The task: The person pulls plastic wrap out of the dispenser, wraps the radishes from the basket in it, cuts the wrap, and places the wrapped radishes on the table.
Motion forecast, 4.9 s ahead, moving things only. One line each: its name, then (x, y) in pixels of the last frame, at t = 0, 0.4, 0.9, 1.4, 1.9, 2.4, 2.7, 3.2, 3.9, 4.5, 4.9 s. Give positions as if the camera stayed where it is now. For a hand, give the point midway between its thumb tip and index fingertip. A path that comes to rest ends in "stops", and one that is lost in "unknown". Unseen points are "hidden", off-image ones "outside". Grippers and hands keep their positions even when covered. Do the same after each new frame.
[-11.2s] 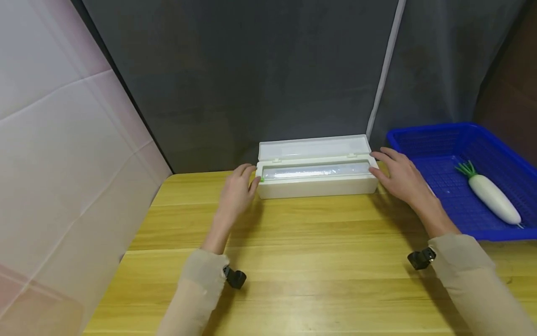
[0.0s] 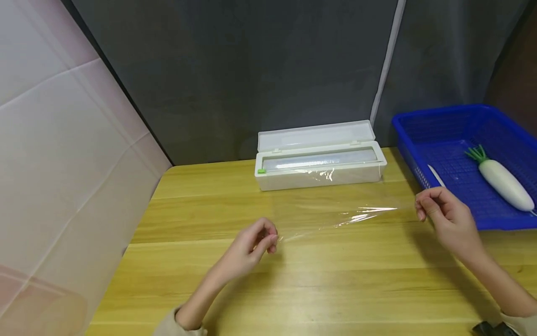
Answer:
clear plastic wrap sheet: (336, 203) (332, 207) (327, 210) stops
left hand: (265, 238) (261, 242) (255, 244) (258, 251) (259, 254) (259, 260) (257, 262) (257, 246) (267, 238) stops
right hand: (406, 200) (398, 216) (385, 235) (378, 242) (375, 245) (377, 251) (380, 256) (385, 257) (387, 258) (394, 257) (401, 245)

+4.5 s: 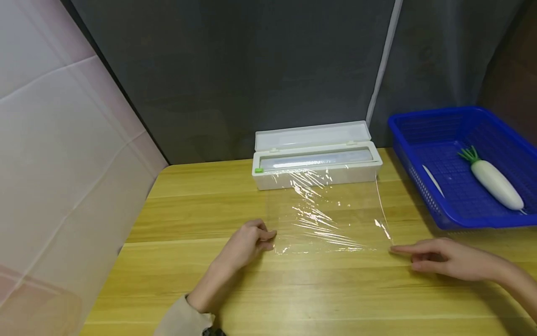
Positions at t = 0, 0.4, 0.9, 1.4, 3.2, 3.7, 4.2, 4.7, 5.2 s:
white radish with green top: (432, 181) (432, 181) (432, 181) (432, 181) (432, 181) (433, 177) (434, 175) (442, 151) hidden
right hand: (389, 255) (395, 243) (394, 233) (405, 190) unknown

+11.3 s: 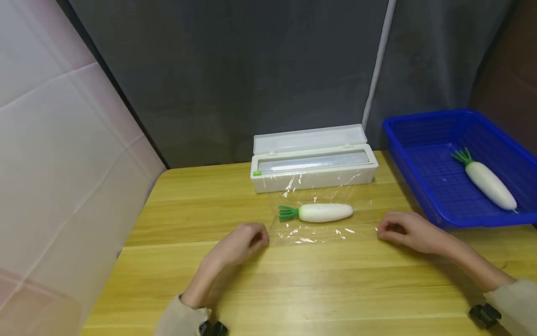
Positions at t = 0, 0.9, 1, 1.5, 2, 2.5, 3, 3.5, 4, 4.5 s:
clear plastic wrap sheet: (321, 211) (321, 202) (321, 201) (320, 198) stops
left hand: (255, 242) (251, 227) (250, 225) (250, 218) (249, 209) (249, 197) (251, 192) (251, 195) (253, 199) (255, 204)
right hand: (366, 235) (372, 218) (371, 216) (371, 205) (368, 197) (364, 190) (360, 188) (358, 192) (356, 200) (355, 205)

